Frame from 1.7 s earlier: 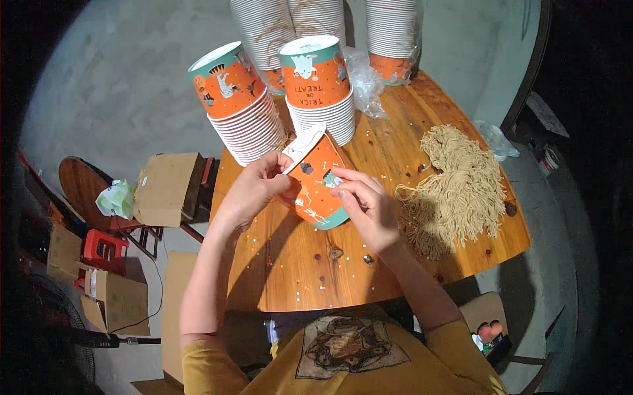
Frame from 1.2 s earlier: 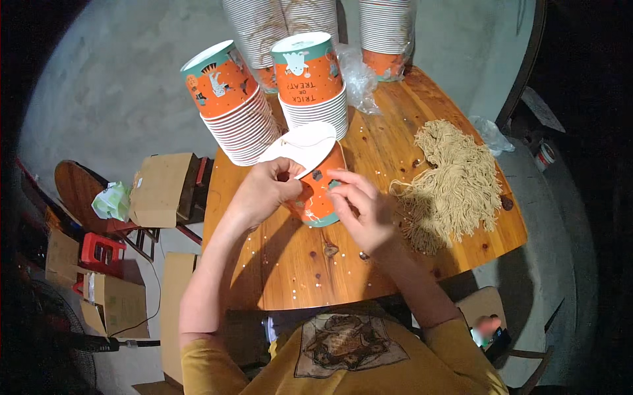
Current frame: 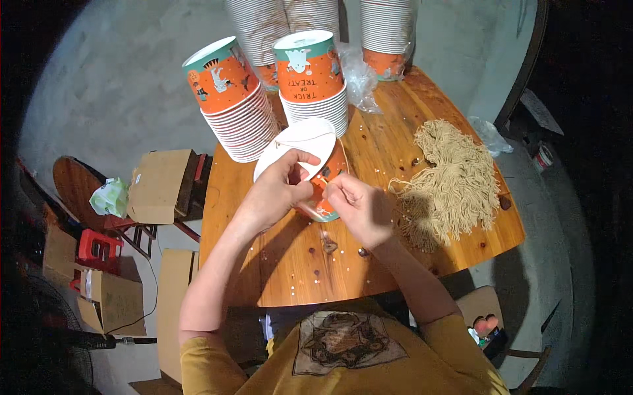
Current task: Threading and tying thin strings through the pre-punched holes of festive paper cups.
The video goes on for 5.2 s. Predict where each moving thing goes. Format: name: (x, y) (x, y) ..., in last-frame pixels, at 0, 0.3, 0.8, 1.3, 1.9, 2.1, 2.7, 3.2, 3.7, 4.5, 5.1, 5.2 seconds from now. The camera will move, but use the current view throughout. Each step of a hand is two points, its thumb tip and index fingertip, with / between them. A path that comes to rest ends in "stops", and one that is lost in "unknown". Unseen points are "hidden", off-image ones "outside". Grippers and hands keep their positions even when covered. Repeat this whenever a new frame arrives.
orange Halloween paper cup: (309, 170) (310, 170) (312, 171) (316, 168) (329, 167) (330, 169) (339, 175) stops
thin beige string: (340, 141) (341, 140) (347, 143) (353, 145) (364, 146) (364, 151) (352, 150) (351, 149) (349, 147) (354, 159) (362, 187) (363, 183)
left hand: (309, 190)/(315, 165) (316, 191)/(320, 166) (320, 195)/(324, 171) (333, 184)/(337, 188) (349, 168)/(344, 168) (342, 167)/(342, 164) (308, 264)/(303, 251) (310, 264)/(305, 253) (302, 260)/(299, 249) (352, 193)/(348, 186) (357, 188)/(355, 184) (361, 185)/(357, 181)

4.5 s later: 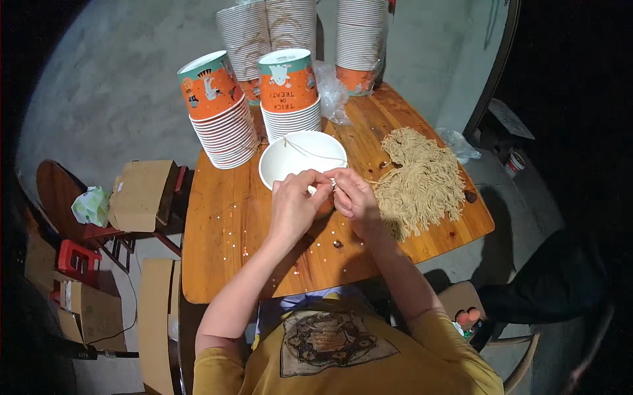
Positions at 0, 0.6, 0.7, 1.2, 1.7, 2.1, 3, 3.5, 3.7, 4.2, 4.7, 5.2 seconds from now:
thin beige string: (327, 158) (335, 181) (336, 177) (335, 172) (340, 179) (341, 177) (353, 182) (344, 159) (349, 163) (352, 163) (348, 185) (356, 178)
left hand: (326, 189)/(322, 183) (331, 184)/(328, 181) (334, 181)/(331, 178) (337, 192)/(341, 190) (345, 187)/(349, 185) (342, 188)/(346, 188) (344, 187)/(345, 187) (348, 183)/(346, 184) (349, 183)/(348, 185) (355, 181)/(356, 181) (354, 181)/(357, 176) (348, 184)/(352, 174)
right hand: (340, 175)/(326, 175) (349, 179)/(343, 173) (349, 175)/(344, 170) (339, 167)/(335, 162) (341, 171)/(337, 168) (340, 169)/(338, 163) (354, 193)/(361, 183) (358, 188)/(365, 182) (360, 190)/(368, 181) (360, 188)/(368, 183) (352, 192)/(359, 187) (360, 196)/(360, 187)

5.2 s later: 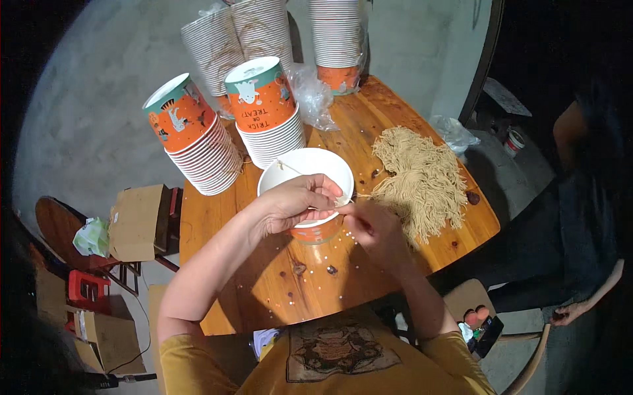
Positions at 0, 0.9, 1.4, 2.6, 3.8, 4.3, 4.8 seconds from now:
thin beige string: (342, 199) (336, 196) stops
left hand: (334, 206)/(339, 194) (333, 207)/(335, 191) (325, 206)/(327, 199) (337, 208)/(337, 186) (339, 202)/(332, 182) (343, 204)/(337, 184) (339, 206)/(338, 187)
right hand: (349, 218)/(348, 209) (341, 206)/(348, 202) (344, 204)/(349, 201) (348, 204)/(354, 202) (351, 206)/(355, 202) (354, 198)/(352, 208) (349, 203)/(351, 205)

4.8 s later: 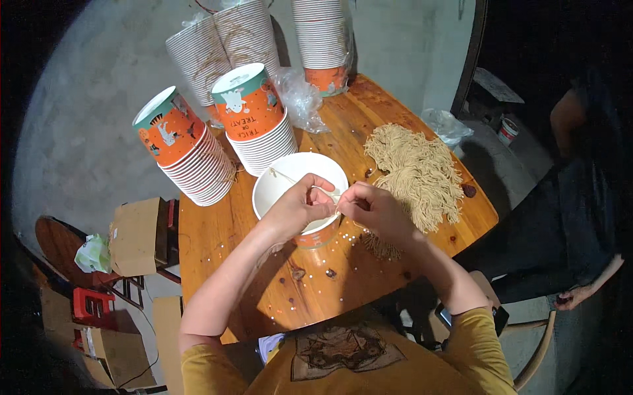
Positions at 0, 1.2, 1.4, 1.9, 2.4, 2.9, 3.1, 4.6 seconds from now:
thin beige string: (331, 196) (336, 197) (338, 196) (338, 197) (338, 199) (340, 197) (340, 195) (342, 208)
left hand: (333, 211)/(332, 191) (332, 210)/(330, 210) stops
right hand: (343, 207)/(345, 209) (348, 208)/(347, 209) (350, 209)/(350, 210) (347, 215)/(350, 203) (342, 219)/(348, 206) (350, 218)/(355, 209) (351, 218)/(356, 211) (348, 217)/(350, 224)

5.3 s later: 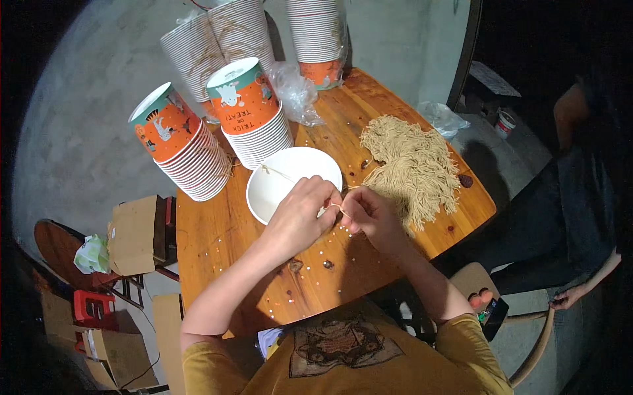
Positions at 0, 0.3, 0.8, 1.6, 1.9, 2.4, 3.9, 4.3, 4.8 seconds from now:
orange Halloween paper cup: (297, 194) (297, 194) (297, 194) (297, 194) (294, 194) (296, 200) (289, 215) (211, 208) (126, 82)
thin beige string: (337, 204) (340, 201) (338, 199) (336, 197) (335, 199) (307, 188) (310, 180) (237, 166) (207, 134)
left hand: (333, 210)/(332, 203) (334, 205)/(331, 203) (334, 205)/(331, 197) (329, 201)/(321, 195) (323, 200)/(316, 194) (293, 231)/(287, 224) (265, 230)/(266, 220) (172, 173)/(172, 160) (101, 107)/(110, 86)
right hand: (347, 201)/(348, 209) (349, 201)/(348, 206) (350, 200)/(351, 202) (343, 207)/(347, 201) (348, 211)/(352, 206) (322, 191)/(320, 186) (335, 164)/(329, 157) (284, 250)/(267, 191) (161, 63)/(169, 42)

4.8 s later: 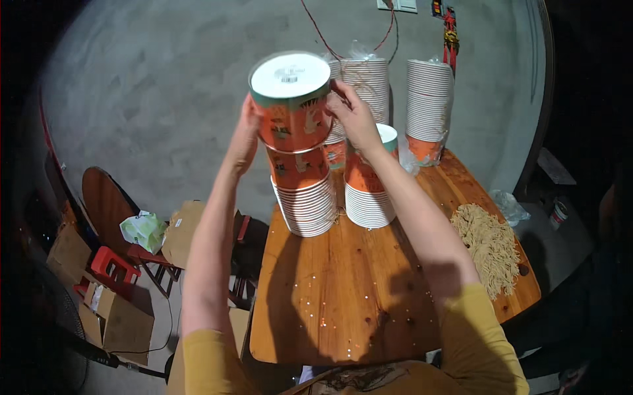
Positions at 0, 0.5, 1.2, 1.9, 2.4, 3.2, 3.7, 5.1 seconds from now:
orange Halloween paper cup: (291, 102) (292, 149) stops
orange Halloween paper cup: (370, 163) (370, 163) (373, 159) (373, 150) (370, 135) (372, 273) (356, 268) (371, 257)
thin beige string: (352, 184) (327, 156) hidden hidden hidden hidden hidden hidden
left hand: (258, 111)/(255, 92) (286, 161)/(261, 140) (328, 312)/(319, 293) (329, 320)/(319, 304) (326, 322)/(319, 306) (370, 334)/(350, 306) (352, 314)/(354, 306) (372, 335)/(379, 324)
right hand: (327, 101)/(331, 83) (340, 154)/(339, 140) (375, 142)/(376, 139) (376, 127)/(376, 126) (374, 110)/(373, 106) (422, 288)/(424, 272) (393, 329)/(385, 319) (493, 284)/(494, 275)

